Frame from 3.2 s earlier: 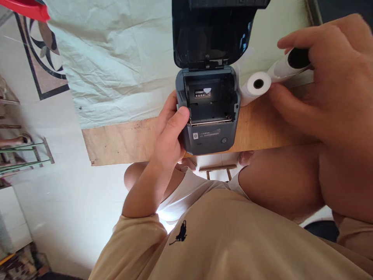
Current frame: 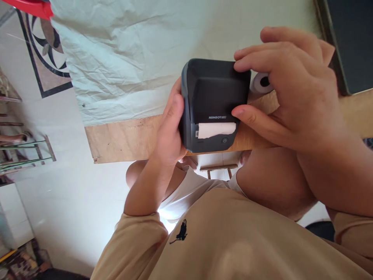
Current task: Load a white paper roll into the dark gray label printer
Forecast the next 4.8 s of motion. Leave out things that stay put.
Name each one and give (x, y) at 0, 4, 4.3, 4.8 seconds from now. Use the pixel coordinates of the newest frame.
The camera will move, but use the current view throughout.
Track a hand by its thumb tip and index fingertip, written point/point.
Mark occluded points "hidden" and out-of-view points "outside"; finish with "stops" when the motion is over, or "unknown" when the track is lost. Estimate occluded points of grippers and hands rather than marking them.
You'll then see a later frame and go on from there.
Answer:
white paper roll with small core: (262, 83) hidden hidden (272, 93)
white paper roll with wide black core: (217, 130) (324, 42) stops
left hand: (179, 93)/(203, 76) (185, 96)/(203, 98) stops

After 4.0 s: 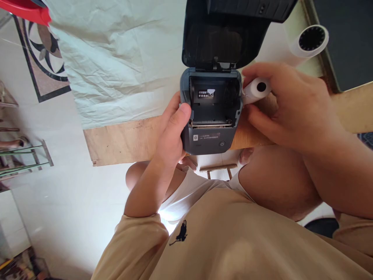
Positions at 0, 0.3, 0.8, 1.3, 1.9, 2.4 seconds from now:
white paper roll with small core: hidden hidden (265, 92) (241, 102) (214, 112) (217, 133)
left hand: (182, 97)/(199, 99) (182, 97)/(199, 97) (183, 98)/(200, 99) (202, 111)/(204, 96) (207, 137)/(188, 75) (211, 132)/(186, 75)

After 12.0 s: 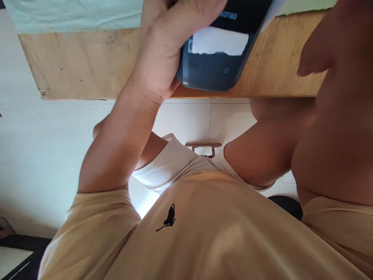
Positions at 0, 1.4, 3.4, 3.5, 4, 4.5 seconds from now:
dark gray label printer: (219, 39) outside outside outside outside outside

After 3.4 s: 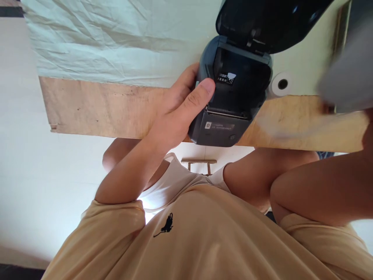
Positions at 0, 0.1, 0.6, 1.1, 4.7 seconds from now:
dark gray label printer: (233, 87) (234, 85) (238, 79) (236, 80) (235, 82)
white paper roll with small core: (280, 85) (280, 85) (280, 85) (280, 85) (226, 128)
left hand: (209, 80)/(227, 70) (208, 75)/(225, 67) (215, 71)/(228, 54) (212, 75)/(224, 54) (223, 119)/(226, 43)

